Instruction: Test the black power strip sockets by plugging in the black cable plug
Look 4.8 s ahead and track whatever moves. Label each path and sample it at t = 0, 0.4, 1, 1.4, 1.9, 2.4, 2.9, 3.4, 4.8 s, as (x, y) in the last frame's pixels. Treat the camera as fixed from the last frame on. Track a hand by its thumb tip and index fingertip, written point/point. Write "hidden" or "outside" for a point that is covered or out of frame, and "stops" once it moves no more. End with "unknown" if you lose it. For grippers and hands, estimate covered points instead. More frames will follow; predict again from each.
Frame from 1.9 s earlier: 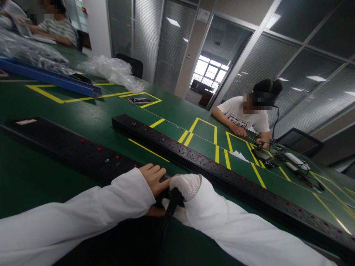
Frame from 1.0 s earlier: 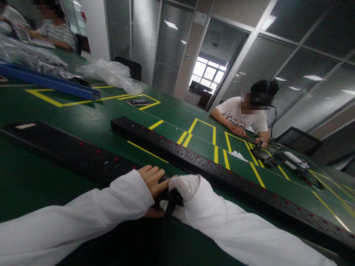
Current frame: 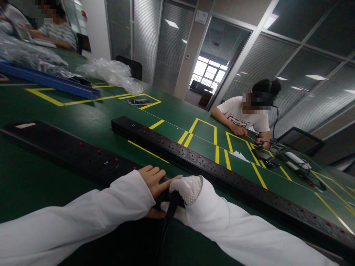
left hand: (163, 203)/(166, 182) (163, 197)/(163, 183) (165, 194)/(164, 183) (163, 203)/(164, 183) (161, 191)/(162, 182) (161, 191)/(164, 181) (162, 202)/(176, 177) (162, 205)/(167, 181) (162, 195)/(162, 183)

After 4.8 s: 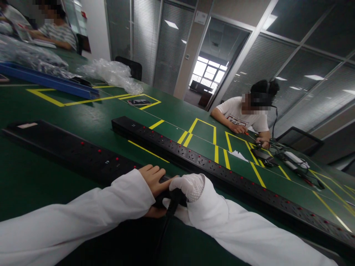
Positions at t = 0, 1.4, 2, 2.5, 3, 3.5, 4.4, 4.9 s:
left hand: (162, 194)/(162, 182) (163, 191)/(162, 182) (159, 187)/(162, 182) (162, 186)/(162, 182) (163, 190)/(162, 182) (159, 186)/(162, 182) (160, 194)/(162, 182) (159, 186)/(161, 182)

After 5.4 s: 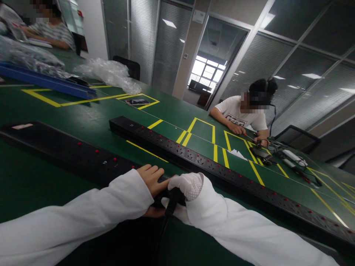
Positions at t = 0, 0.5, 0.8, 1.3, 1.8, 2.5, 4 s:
black cable plug: (175, 197) (175, 197) (175, 196) (175, 197) (174, 197) (176, 195) (198, 199)
black power strip with red buttons and a label: (111, 169) (112, 169) (111, 169) (112, 169) (111, 169) (112, 169) (129, 177)
left hand: (159, 188)/(161, 182) (158, 190)/(160, 182) (158, 190)/(162, 182) (161, 200)/(161, 183) (159, 186)/(161, 182) (159, 187)/(163, 182) (179, 209)/(186, 179)
right hand: (165, 201)/(170, 187) (165, 200)/(170, 187) (165, 201)/(170, 187) (165, 200)/(170, 187) (165, 200)/(170, 188) (165, 200)/(171, 185) (192, 201)/(191, 189)

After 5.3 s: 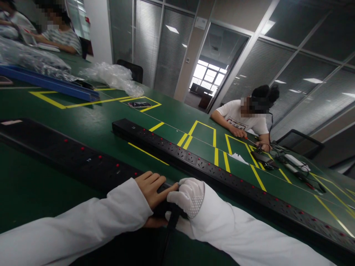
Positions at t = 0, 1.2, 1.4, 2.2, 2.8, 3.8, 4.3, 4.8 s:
left hand: (154, 210)/(178, 185) (158, 210)/(174, 185) (160, 212)/(173, 185) (155, 211)/(169, 188) (154, 211)/(169, 188) (158, 213)/(168, 188) (157, 211)/(174, 185) (163, 213)/(172, 186)

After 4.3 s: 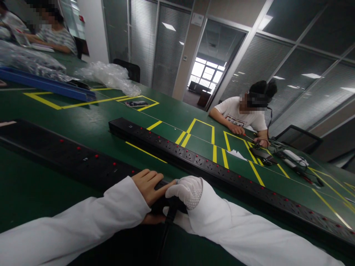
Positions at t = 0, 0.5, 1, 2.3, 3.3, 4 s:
black cable plug: (174, 205) (173, 207) (174, 204) (174, 205) (175, 203) (174, 212)
right hand: (168, 212)/(168, 192) (167, 210)/(168, 192) (165, 213)/(169, 189) (167, 198)/(171, 188) (167, 216)/(169, 189) (166, 226)/(170, 194)

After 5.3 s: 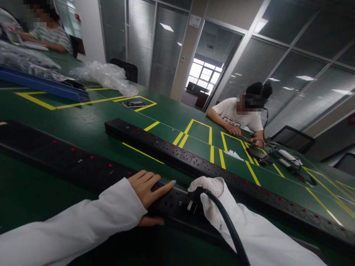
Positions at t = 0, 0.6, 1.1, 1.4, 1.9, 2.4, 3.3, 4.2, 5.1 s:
black cable plug: (197, 200) (194, 211) (194, 215) (184, 218) (168, 208) (170, 207) (164, 209) (163, 210) (166, 212)
black power strip with red buttons and a label: (106, 176) (117, 179) (124, 185) (116, 183) (105, 177) stops
left hand: (162, 214)/(174, 182) (159, 213)/(173, 182) (185, 201)/(188, 186) (176, 219)/(179, 185) (163, 216)/(169, 182) (163, 216)/(170, 180) (165, 214)/(171, 179) stops
right hand: (198, 194)/(192, 192) (189, 201)/(191, 192) (189, 196)/(197, 197) (178, 193)/(191, 199) (162, 205)/(166, 193) (166, 205)/(165, 193) (169, 208)/(160, 192) (169, 208)/(157, 194) (162, 212)/(153, 193)

